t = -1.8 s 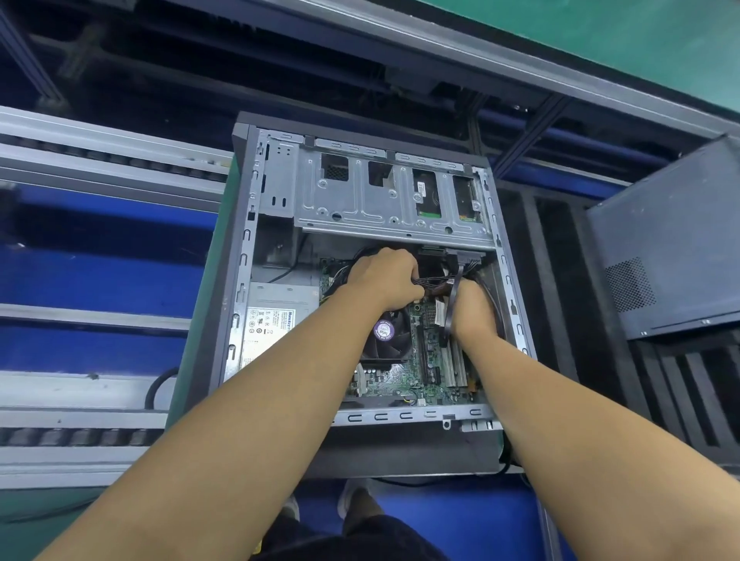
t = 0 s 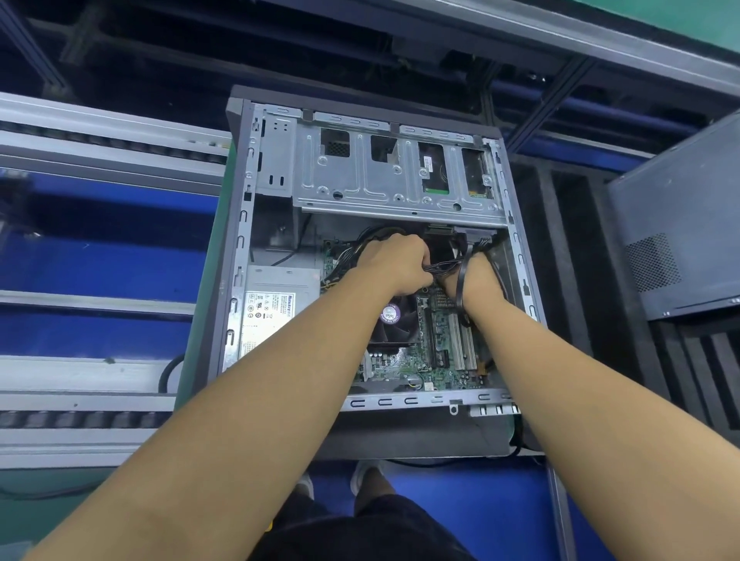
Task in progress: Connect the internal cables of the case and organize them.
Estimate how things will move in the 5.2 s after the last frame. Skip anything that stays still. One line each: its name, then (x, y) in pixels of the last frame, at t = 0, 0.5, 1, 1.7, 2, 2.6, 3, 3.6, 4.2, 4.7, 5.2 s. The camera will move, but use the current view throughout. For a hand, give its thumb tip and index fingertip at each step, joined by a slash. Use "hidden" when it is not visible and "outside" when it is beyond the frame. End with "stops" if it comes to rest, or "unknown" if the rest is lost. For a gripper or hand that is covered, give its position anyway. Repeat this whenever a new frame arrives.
black cable bundle: (456, 265) (453, 267) (454, 267) (464, 281) (465, 274) (462, 268) stops
left hand: (427, 273)/(428, 265) (431, 273)/(430, 269) (433, 281)/(434, 275) (471, 303)/(478, 308) (477, 304)/(478, 288) (436, 275)/(451, 254) (192, 374)/(206, 352) outside outside outside outside

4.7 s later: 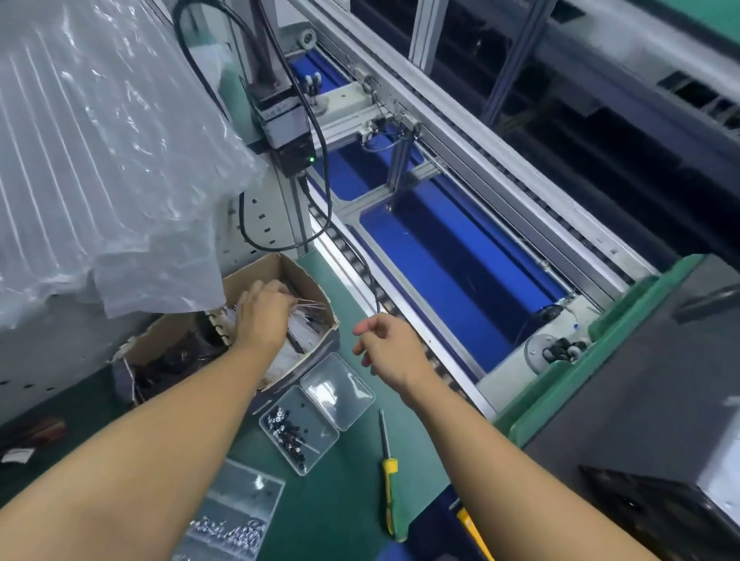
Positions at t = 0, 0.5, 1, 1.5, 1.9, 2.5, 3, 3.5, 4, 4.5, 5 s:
white zip tie: hidden (301, 302) (531, 295) outside outside outside outside outside outside outside outside
left hand: (290, 300)/(292, 297) (290, 309)/(294, 307) (508, 307)/(494, 313) outside outside outside outside outside outside outside outside
right hand: (374, 340)/(356, 335) (379, 349)/(361, 346) (519, 308)/(505, 298) outside outside outside outside outside outside outside outside

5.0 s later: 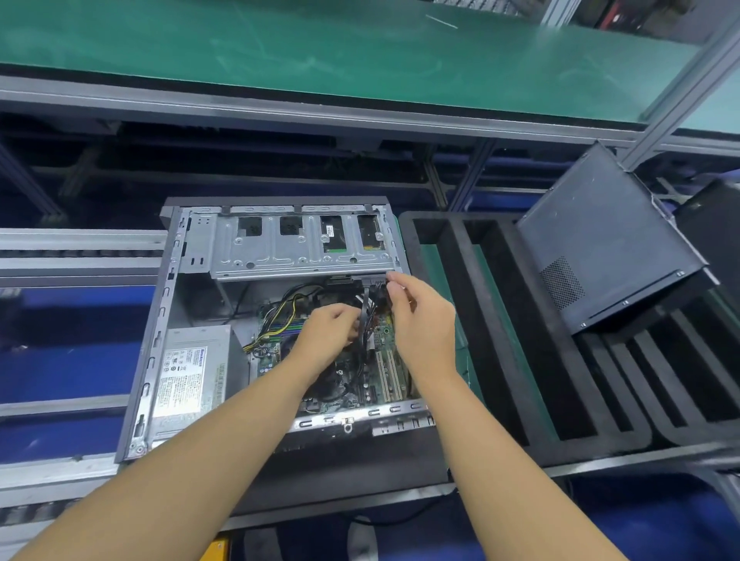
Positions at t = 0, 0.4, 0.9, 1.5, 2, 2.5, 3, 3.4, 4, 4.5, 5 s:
white zip tie: (372, 300) (369, 324) (359, 326) (363, 304) (367, 306) (365, 305) (363, 303) (369, 307) (376, 315) (381, 314) (373, 323)
left hand: (357, 307)/(369, 317) (365, 322)/(363, 315) (354, 325)/(352, 321) (354, 309)/(352, 304) (364, 316)/(364, 300) (363, 313)/(365, 310) (360, 313)/(361, 304) (366, 316)/(369, 309) (357, 329)/(360, 326) (371, 329)/(362, 326) (368, 329)/(362, 326)
right hand: (395, 285)/(391, 273) (386, 341)/(384, 328) (363, 336)/(349, 340) (388, 314)/(377, 319) (375, 306)/(371, 301) (373, 308)/(364, 302) (372, 308)/(361, 301) (375, 307)/(372, 308) (400, 306)/(390, 306) (411, 304)/(399, 303) (390, 317)/(386, 321)

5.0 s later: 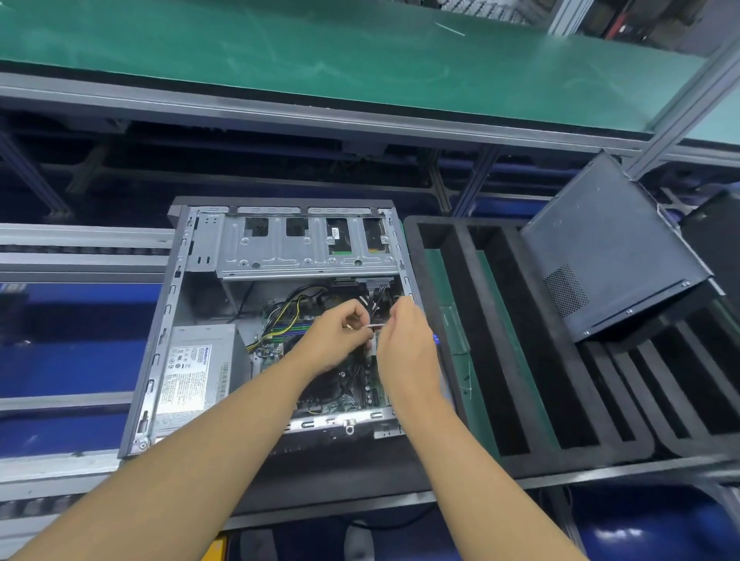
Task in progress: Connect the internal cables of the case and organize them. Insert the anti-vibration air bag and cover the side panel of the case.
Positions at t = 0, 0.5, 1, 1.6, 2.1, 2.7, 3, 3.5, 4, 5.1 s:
black cable bundle: (371, 319) (369, 317) (366, 316) (374, 301) stops
white zip tie: (377, 326) (375, 334) (370, 342) hidden hidden hidden hidden hidden hidden hidden
left hand: (372, 332)/(366, 328) (376, 332)/(360, 318) (372, 332)/(367, 331) (287, 311)/(302, 307) outside unknown
right hand: (394, 320)/(390, 324) (373, 357)/(380, 337) (368, 371)/(373, 357) (329, 311)/(324, 327) (29, 451)/outside unknown

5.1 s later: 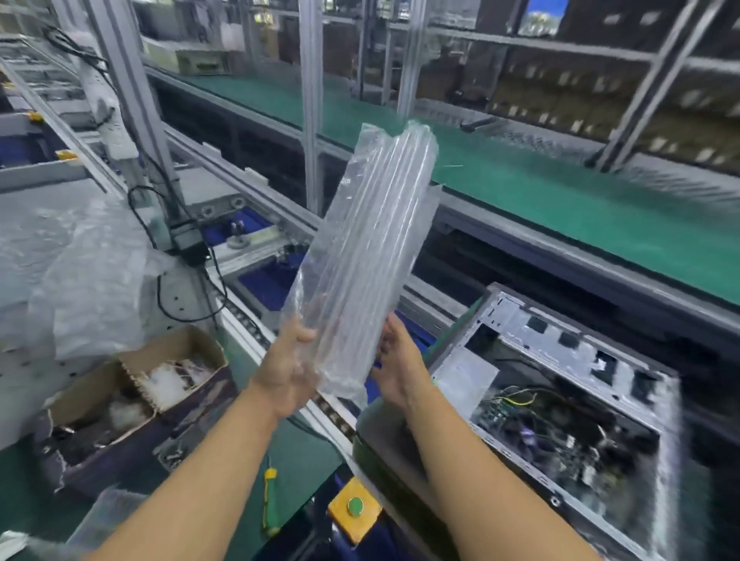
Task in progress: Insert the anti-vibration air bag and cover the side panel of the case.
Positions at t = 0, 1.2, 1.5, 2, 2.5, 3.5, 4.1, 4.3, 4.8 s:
clear air column bag: (364, 260) (563, 303) (552, 358) (531, 397) (535, 408) (517, 426) (512, 428) (516, 431) (519, 428)
left hand: (318, 331)/(332, 302) (603, 382)/(593, 360) (588, 435)/(609, 417) (532, 316)/(531, 304) (542, 323)/(531, 319) (517, 338)/(528, 318) (503, 349)/(505, 349) (500, 342)/(501, 345) (504, 338)/(508, 336)
right hand: (378, 315)/(362, 321) (593, 373)/(602, 348) (564, 414)/(585, 364) (554, 456)/(568, 422) (512, 388)/(564, 347) (499, 387)/(525, 366) (493, 388)/(522, 370) (496, 387)/(525, 365) (496, 390)/(526, 359)

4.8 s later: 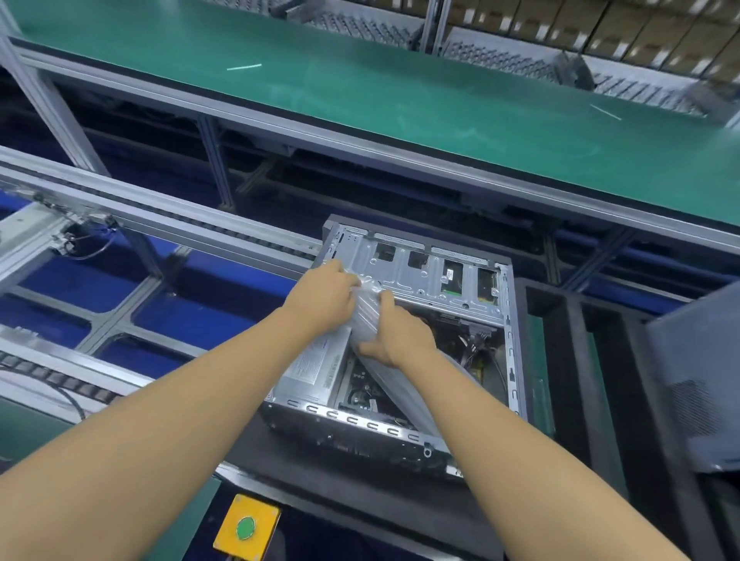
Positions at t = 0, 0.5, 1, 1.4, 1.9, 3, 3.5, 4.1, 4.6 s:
clear air column bag: (391, 368) (389, 374) (389, 369) (395, 363) (408, 363) stops
gray case side panel: (703, 382) (703, 382) (703, 382) (703, 382) (703, 382) outside outside (566, 288) (407, 263)
left hand: (349, 286)/(356, 280) (358, 308)/(353, 310) (365, 308)/(360, 303) (407, 328)/(414, 301) (472, 321)/(487, 307) (673, 388)/(681, 400) (615, 332)/(620, 331) (568, 216)/(564, 253) (419, 291)/(432, 280)
right hand: (357, 344)/(381, 296) (358, 352)/(370, 312) (361, 359)/(392, 318) (380, 364)/(414, 326) (462, 348)/(469, 324) outside outside (645, 359)/(623, 307) (529, 372)/(498, 336)

